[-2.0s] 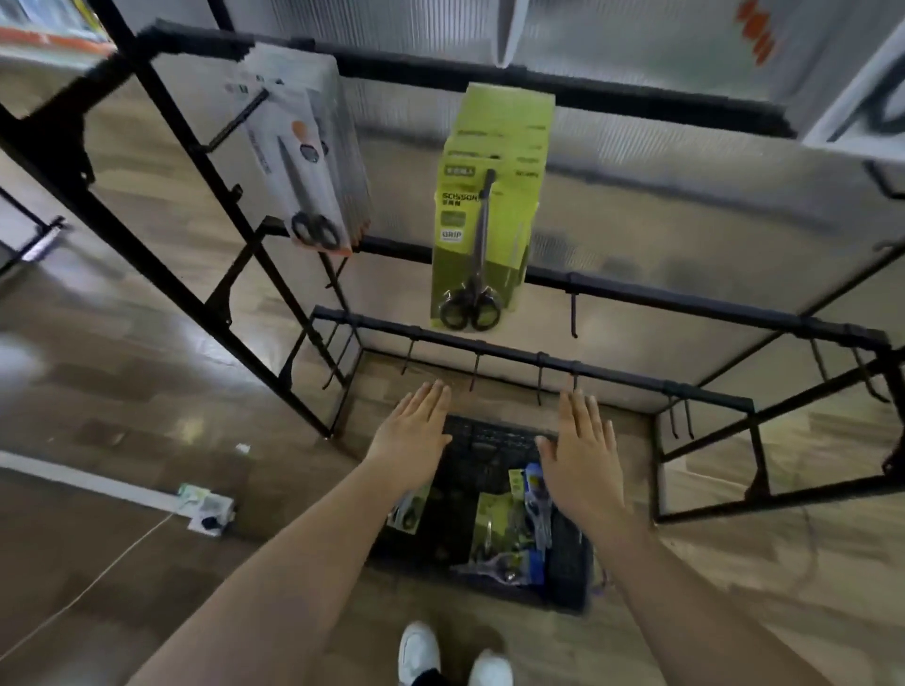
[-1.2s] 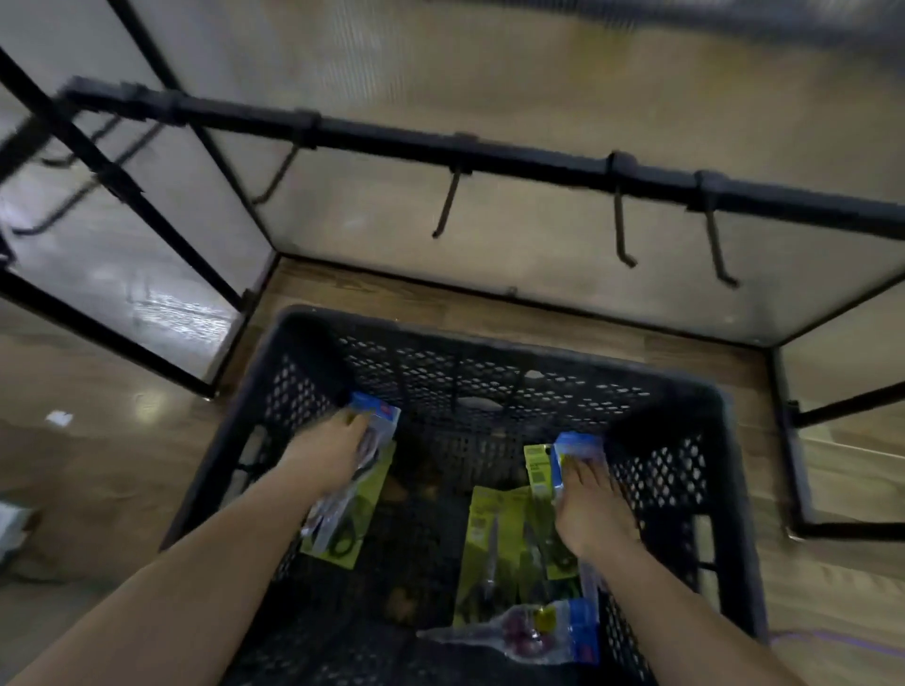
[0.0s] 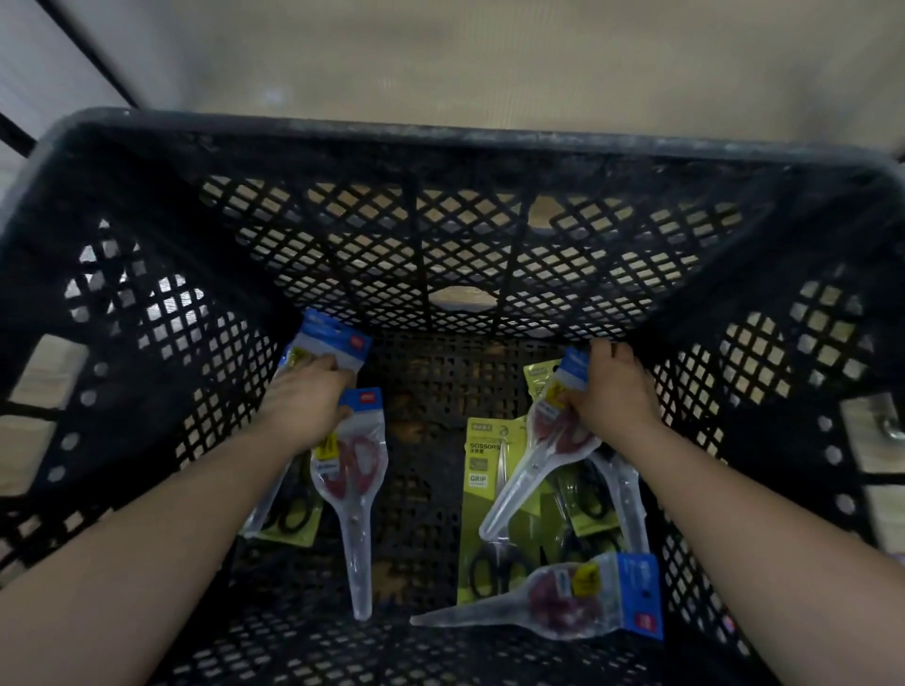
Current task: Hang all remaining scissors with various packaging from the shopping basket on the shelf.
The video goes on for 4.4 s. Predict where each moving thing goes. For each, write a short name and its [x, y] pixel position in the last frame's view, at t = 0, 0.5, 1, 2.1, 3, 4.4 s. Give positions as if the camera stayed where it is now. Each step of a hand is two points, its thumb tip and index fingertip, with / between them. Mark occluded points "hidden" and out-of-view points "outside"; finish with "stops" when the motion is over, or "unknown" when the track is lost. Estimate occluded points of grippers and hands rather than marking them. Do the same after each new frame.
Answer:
red-handled scissors in blue-topped pouch: [546, 438] [530, 459] hidden hidden hidden hidden
left hand: [355, 403]/[354, 376] [331, 405]/[311, 406] unknown
right hand: [571, 386]/[594, 351] [569, 375]/[575, 371] unknown

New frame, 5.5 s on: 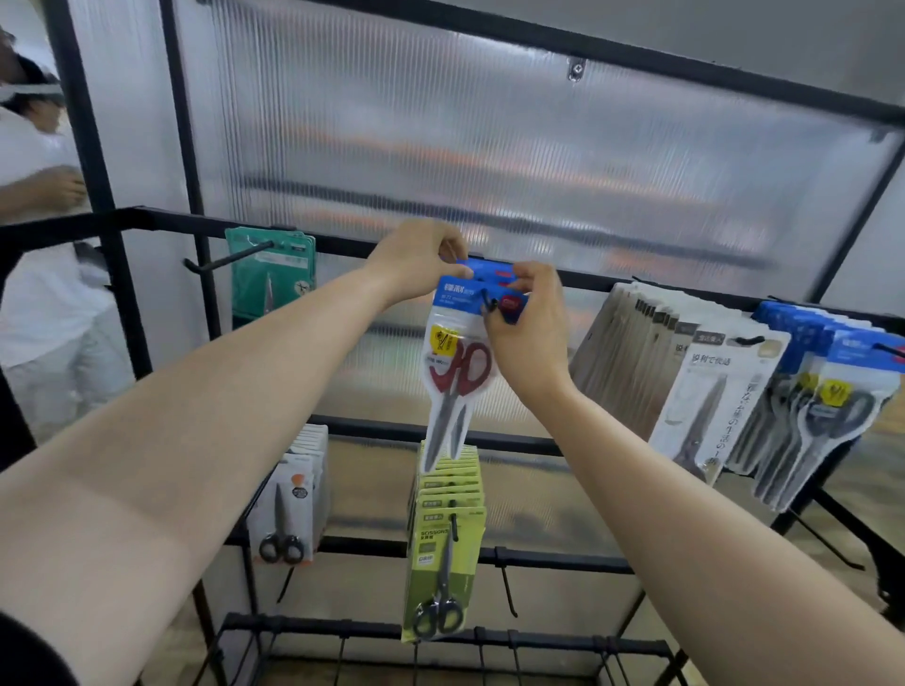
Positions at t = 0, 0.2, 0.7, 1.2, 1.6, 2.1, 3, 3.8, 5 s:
red-handled scissors in blue-topped pouch: [461, 361] [463, 339] stops
black scissors on green card: hidden hidden hidden outside outside outside outside outside [481, 669]
left hand: [470, 273]/[463, 263] [451, 274]/[444, 261] [392, 335]/[406, 324] [382, 516]/[368, 467] outside/[383, 627] outside outside outside [458, 603]/[459, 615]
right hand: [491, 305]/[511, 270] [484, 299]/[519, 269] [496, 311]/[517, 307] [524, 511]/[534, 475] [533, 671]/[537, 637] outside outside outside [537, 620]/[541, 626]

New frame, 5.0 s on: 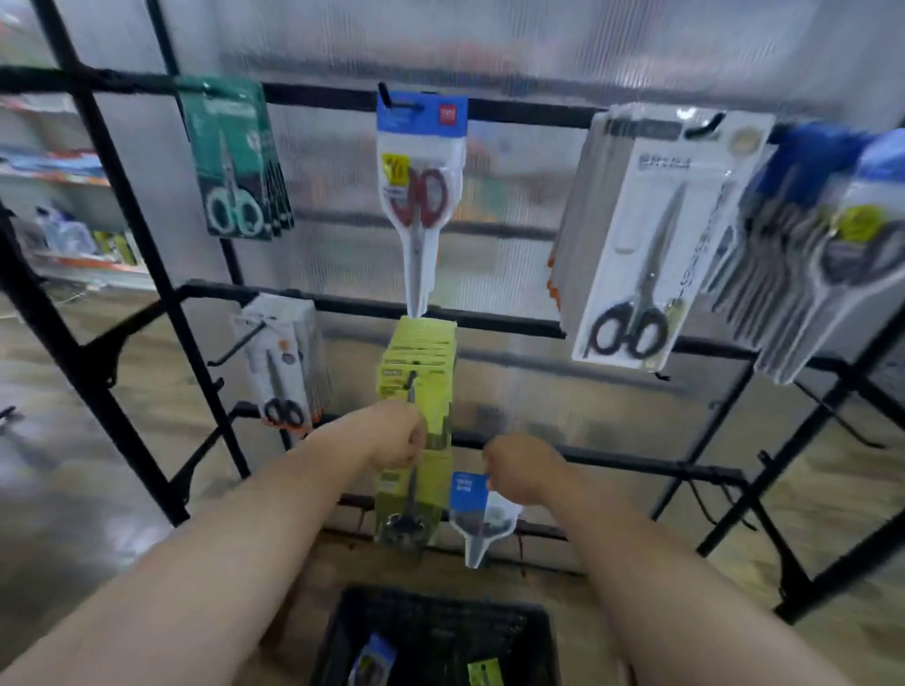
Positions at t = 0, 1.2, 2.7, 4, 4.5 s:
black scissors on green card: [410, 488] [403, 429] [420, 396] stops
black scissors in blue-white pouch: [481, 513] [516, 461] outside [877, 218] hidden
left hand: [412, 447]/[413, 457] [398, 355]/[398, 344] outside [701, 373]/[730, 309] [509, 429]/[522, 371]
right hand: [495, 472]/[499, 478] [533, 410]/[530, 414] outside [747, 325]/[802, 251] [579, 415]/[617, 365]

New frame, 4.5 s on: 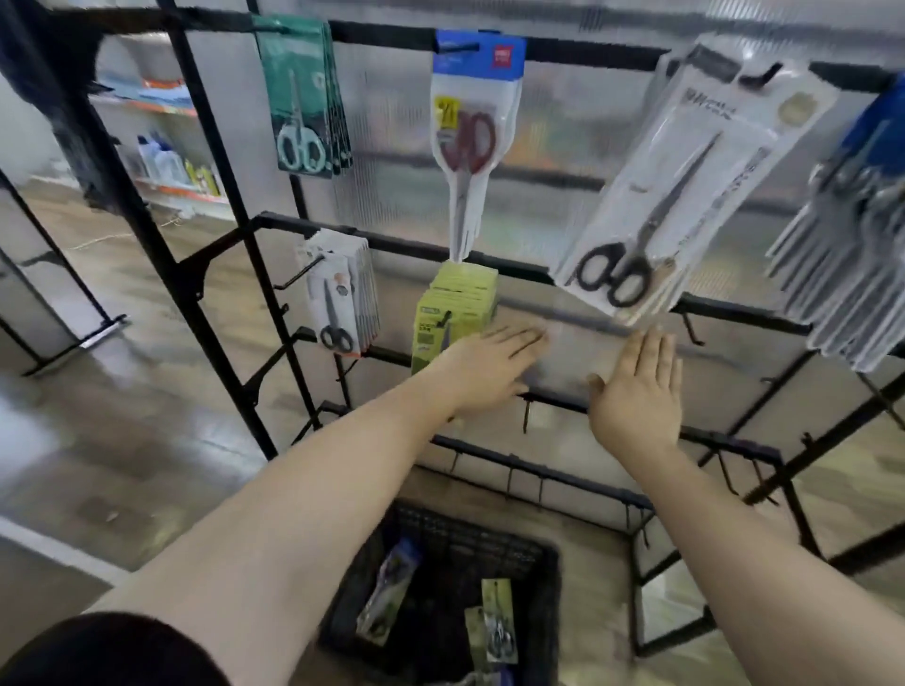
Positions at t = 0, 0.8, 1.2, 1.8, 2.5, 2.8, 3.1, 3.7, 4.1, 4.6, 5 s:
red-handled scissors in blue-topped pouch: [390, 580] [390, 580] [390, 580] [390, 588] [389, 591] [385, 603] [388, 605] [399, 595] [416, 519] [385, 420] [361, 407]
black scissors on green card: [498, 620] [498, 620] [498, 620] [498, 635] [501, 650] [501, 650] [501, 659] [491, 637] [484, 556] [447, 427] [442, 378]
left hand: [528, 375]/[548, 324] [407, 487]/[402, 454] [414, 569]/[409, 543] [405, 569]/[414, 546] [408, 567]/[406, 558] [405, 573]/[404, 564] [409, 577]/[407, 572] [408, 575]/[408, 567] [414, 489]/[412, 486] [383, 386]/[379, 384] [365, 360]/[366, 357]
right hand: [598, 372]/[645, 329] [480, 519]/[499, 485] [477, 591]/[491, 565] [492, 606]/[486, 579] [500, 619]/[501, 593] [497, 626]/[500, 597] [490, 642]/[500, 602] [494, 613]/[494, 614] [496, 533]/[497, 540] [460, 378]/[459, 388] [446, 315]/[440, 324]

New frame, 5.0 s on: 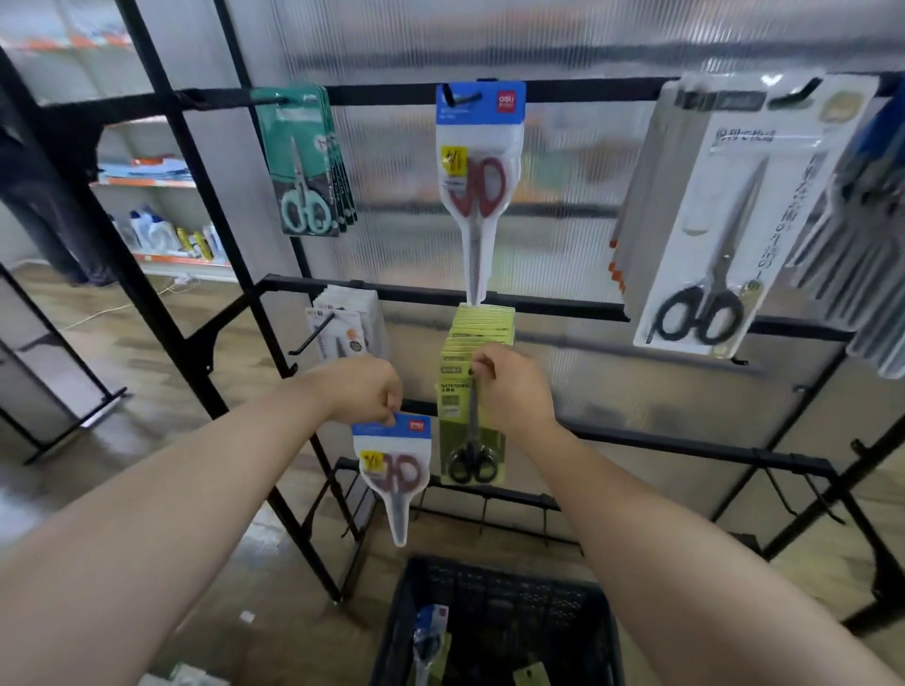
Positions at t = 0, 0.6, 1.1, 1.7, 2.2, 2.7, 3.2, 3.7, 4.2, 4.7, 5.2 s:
red-handled scissors in blue-topped pouch: [394, 470] [431, 374] [452, 207] [453, 224] [477, 203] stops
black scissors in blue-white pouch: [427, 639] [427, 639] [427, 639] [427, 639] [427, 639] [427, 639] [427, 639] [427, 639] [426, 651] [426, 666] [427, 675]
black scissors on green card: [530, 676] [530, 676] [530, 676] [530, 676] [530, 676] [530, 676] [530, 676] [530, 676] outside stops
left hand: [394, 419]/[394, 415] [432, 303]/[432, 303] [437, 80]/[443, 55] [452, 81]/[463, 74] [454, 134]/[464, 80] [400, 332]/[391, 291] [440, 546]/[435, 514] [446, 626]/[449, 601] [435, 635]/[442, 600] [437, 659]/[441, 620] [439, 635]/[438, 629]
right hand: [475, 361]/[469, 371] [513, 328]/[517, 328] [538, 223]/[543, 224] [444, 209]/[452, 140] [465, 206]/[475, 139] [523, 356]/[535, 317] [510, 575]/[516, 538] [518, 659]/[518, 627] outside/[529, 660] stops

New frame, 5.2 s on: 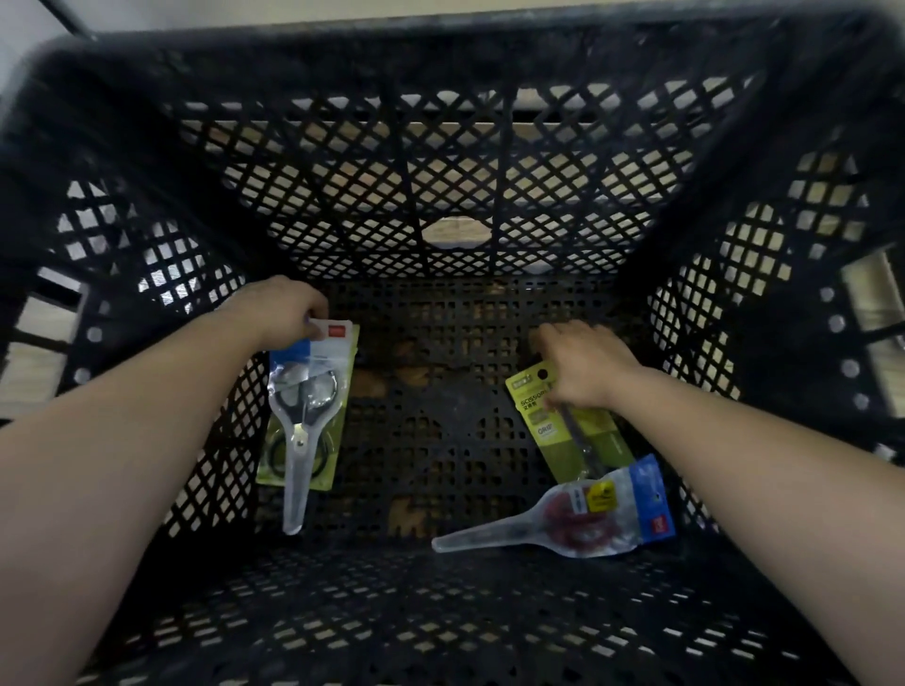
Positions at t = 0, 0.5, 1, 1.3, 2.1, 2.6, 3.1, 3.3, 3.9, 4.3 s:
black scissors in blue-white pouch: [307, 403] [267, 364] hidden hidden hidden hidden hidden hidden hidden hidden
black scissors on green card: [571, 424] [587, 352] hidden hidden hidden hidden hidden hidden hidden hidden
left hand: [324, 327]/[323, 320] [249, 287]/[252, 274] unknown
right hand: [536, 403]/[537, 341] [552, 315]/[560, 317] unknown

